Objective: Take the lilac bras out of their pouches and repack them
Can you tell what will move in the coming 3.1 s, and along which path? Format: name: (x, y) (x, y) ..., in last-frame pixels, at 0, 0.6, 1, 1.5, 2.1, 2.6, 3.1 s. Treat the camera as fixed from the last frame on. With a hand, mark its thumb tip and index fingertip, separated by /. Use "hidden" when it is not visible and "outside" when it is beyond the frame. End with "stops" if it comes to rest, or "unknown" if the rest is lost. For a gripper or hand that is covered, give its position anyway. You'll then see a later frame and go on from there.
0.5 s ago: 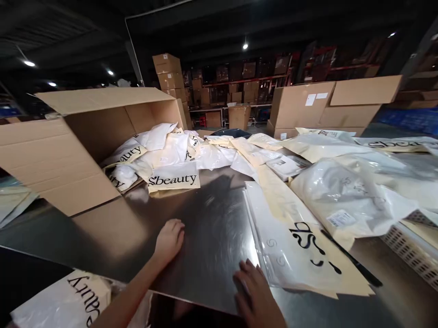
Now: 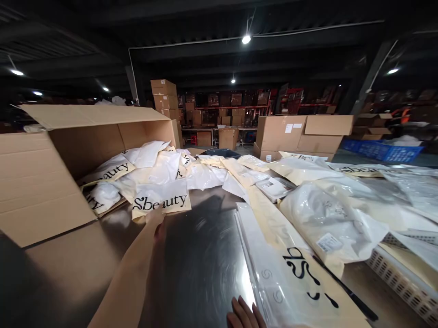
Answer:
cream and frosted Sbeauty pouch: (161, 200) (176, 254) (182, 280) (181, 287) (211, 294) stops
left hand: (171, 212)/(169, 205) (167, 228)/(166, 237) (185, 220)/(185, 222) (212, 326)/outside outside outside outside

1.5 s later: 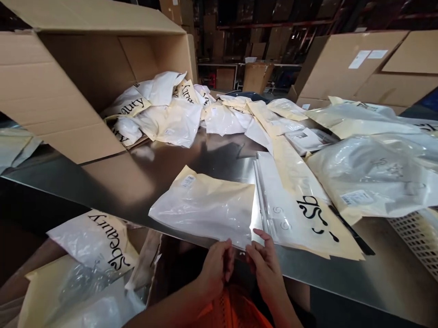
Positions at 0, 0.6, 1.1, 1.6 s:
cream and frosted Sbeauty pouch: (205, 208) (228, 216) (230, 216) (239, 217)
left hand: (230, 234)/(228, 255) (175, 259)/(167, 270) (216, 243)/(218, 247) (234, 242)/(227, 249)
right hand: (248, 240)/(252, 232) (264, 233)/(290, 227) (264, 230)/(288, 220) (244, 236)/(279, 221)

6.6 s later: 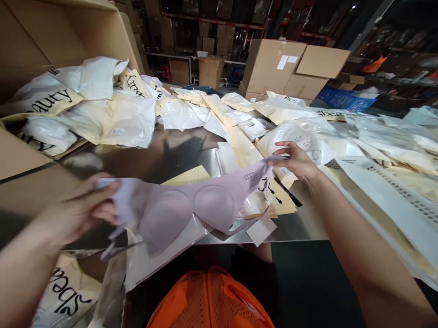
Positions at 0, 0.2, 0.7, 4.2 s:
cream and frosted Sbeauty pouch: (171, 226) (171, 226) (171, 226) (187, 195)
lilac bra: (192, 206) (201, 204) (185, 209) (199, 211)
right hand: (268, 164)/(276, 146) (254, 161)/(277, 136) (207, 220)/(206, 211) (181, 282)/(178, 258)

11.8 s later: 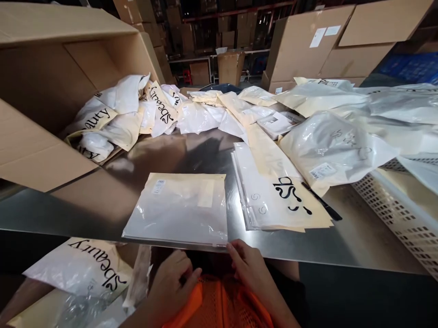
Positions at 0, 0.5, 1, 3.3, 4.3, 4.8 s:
cream and frosted Sbeauty pouch: (179, 210) (183, 213) (210, 215) (186, 224) stops
left hand: (201, 264)/(190, 278) (187, 237)/(187, 254) (187, 258)/(183, 255) (243, 303)/(254, 282) (202, 222)/(200, 202) unknown
right hand: (228, 241)/(226, 251) (231, 238)/(239, 246) (230, 227)/(246, 222) (212, 233)/(204, 203) (210, 204)/(204, 203) (318, 178)/(311, 181)

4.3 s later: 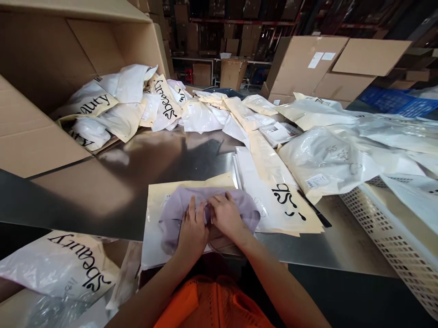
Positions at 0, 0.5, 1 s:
right hand: (215, 204)/(208, 202) (317, 188)/(310, 190) (303, 193)/(317, 195)

